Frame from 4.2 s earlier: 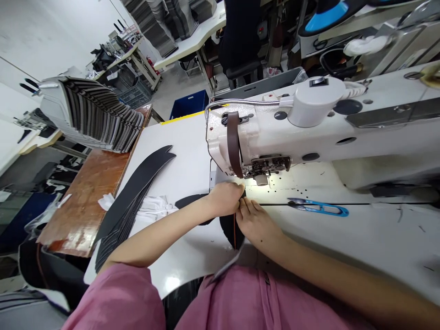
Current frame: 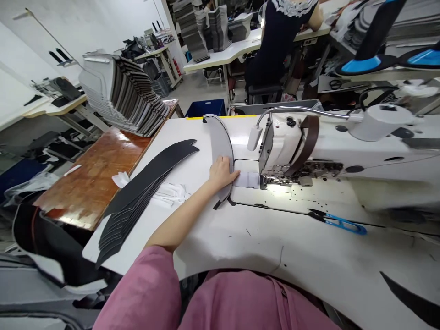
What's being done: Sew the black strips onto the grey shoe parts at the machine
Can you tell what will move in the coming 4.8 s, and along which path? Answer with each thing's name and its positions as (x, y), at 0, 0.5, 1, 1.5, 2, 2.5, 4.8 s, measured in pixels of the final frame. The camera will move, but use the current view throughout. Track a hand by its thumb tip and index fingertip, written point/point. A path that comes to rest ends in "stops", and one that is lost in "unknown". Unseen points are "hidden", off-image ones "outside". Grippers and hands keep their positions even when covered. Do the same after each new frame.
left hand: (239, 171)/(229, 165) (241, 161)/(240, 159) (299, 158)/(301, 151) (293, 154)/(284, 168) (271, 174)/(257, 186) (233, 246)/(229, 250) unknown

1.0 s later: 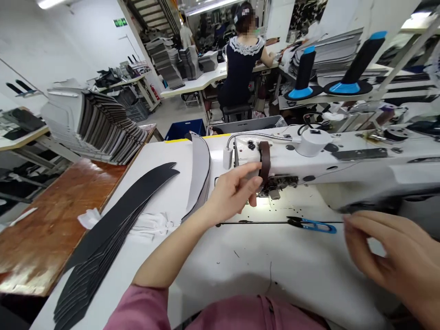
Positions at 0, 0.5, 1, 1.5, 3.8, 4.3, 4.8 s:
blue thread snips: (313, 225) (313, 225) (313, 225) (313, 225) (313, 225) (296, 223) (256, 220)
left hand: (260, 179)/(263, 171) (253, 177)/(249, 189) (240, 196)/(231, 208) (219, 276)/(215, 281) unknown
right hand: (346, 224)/(343, 219) (306, 204)/(298, 197) (287, 178)/(279, 159) (242, 221)/(242, 222) (293, 224)/(295, 222) (298, 221)/(301, 216) (268, 229)/(264, 221)

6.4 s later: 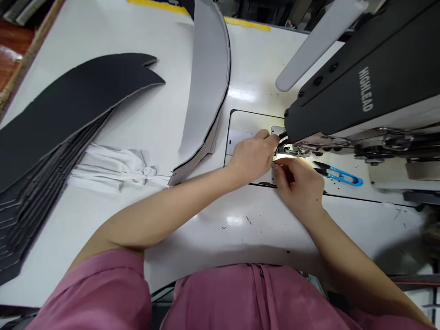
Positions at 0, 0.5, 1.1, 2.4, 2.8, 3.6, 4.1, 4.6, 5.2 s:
grey curved shoe part with black strip: (208, 78) (208, 78) (208, 78) (208, 78) (208, 78) (240, 91) (240, 73) (249, 64) (253, 67)
left hand: (273, 146)/(273, 148) (275, 145)/(275, 146) (274, 145)/(276, 147) (275, 155)/(277, 151) (197, 108)/(207, 96) (270, 161)/(269, 134) (271, 148)/(266, 133) (271, 165)/(276, 162) (270, 164)/(277, 164)
right hand: (278, 167)/(275, 165) (277, 167)/(275, 165) (276, 167)/(275, 164) (283, 154)/(282, 160) (255, 182)/(241, 171) (275, 189)/(263, 175) (269, 187)/(266, 172) (269, 188)/(269, 171) (267, 192)/(266, 177)

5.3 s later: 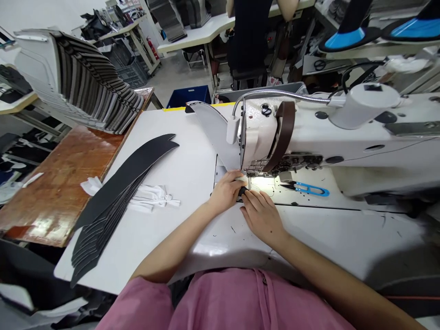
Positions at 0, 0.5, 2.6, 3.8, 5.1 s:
blue thread snips: (306, 188) (306, 188) (306, 188) (306, 188) (270, 199)
right hand: (243, 206)/(242, 195) (251, 200)/(248, 196) unknown

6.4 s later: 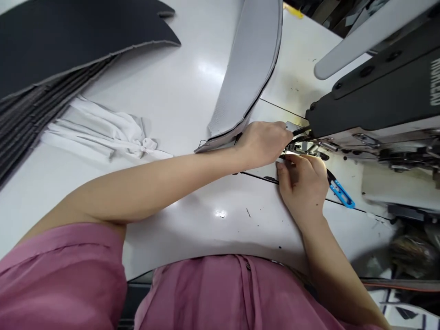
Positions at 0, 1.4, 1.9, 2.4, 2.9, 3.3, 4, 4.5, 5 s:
right hand: (281, 166)/(284, 156) (280, 167)/(285, 156) (280, 167)/(284, 156) (280, 167)/(284, 157) (288, 161)/(293, 149) (294, 156)/(294, 148) (290, 153)/(292, 146) (291, 150)/(291, 147) (293, 155)/(292, 153)

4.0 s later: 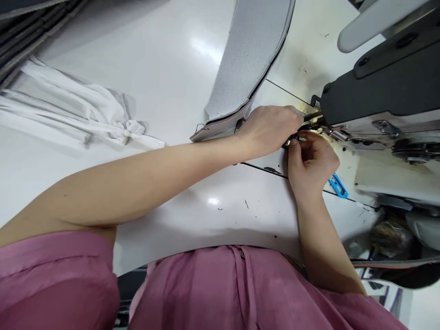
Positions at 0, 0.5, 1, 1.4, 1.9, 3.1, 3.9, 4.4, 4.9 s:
grey curved shoe part with black strip: (252, 42) (252, 42) (252, 42) (252, 42) (252, 42) (252, 42) outside (308, 24) (318, 10)
left hand: (294, 127)/(291, 130) (294, 126)/(292, 129) (291, 127)/(287, 130) (293, 126)/(289, 129) (289, 129)/(289, 133) (284, 134)/(292, 133) (262, 89)/(276, 68) (291, 132)/(290, 122) (283, 138)/(290, 121)
right hand: (294, 142)/(295, 135) (294, 138)/(294, 136) (297, 144)/(295, 142) (295, 143)/(293, 141) (295, 140)/(295, 134) (299, 140)/(293, 139) (246, 136)/(227, 124) (285, 174)/(274, 163) (283, 168)/(282, 152)

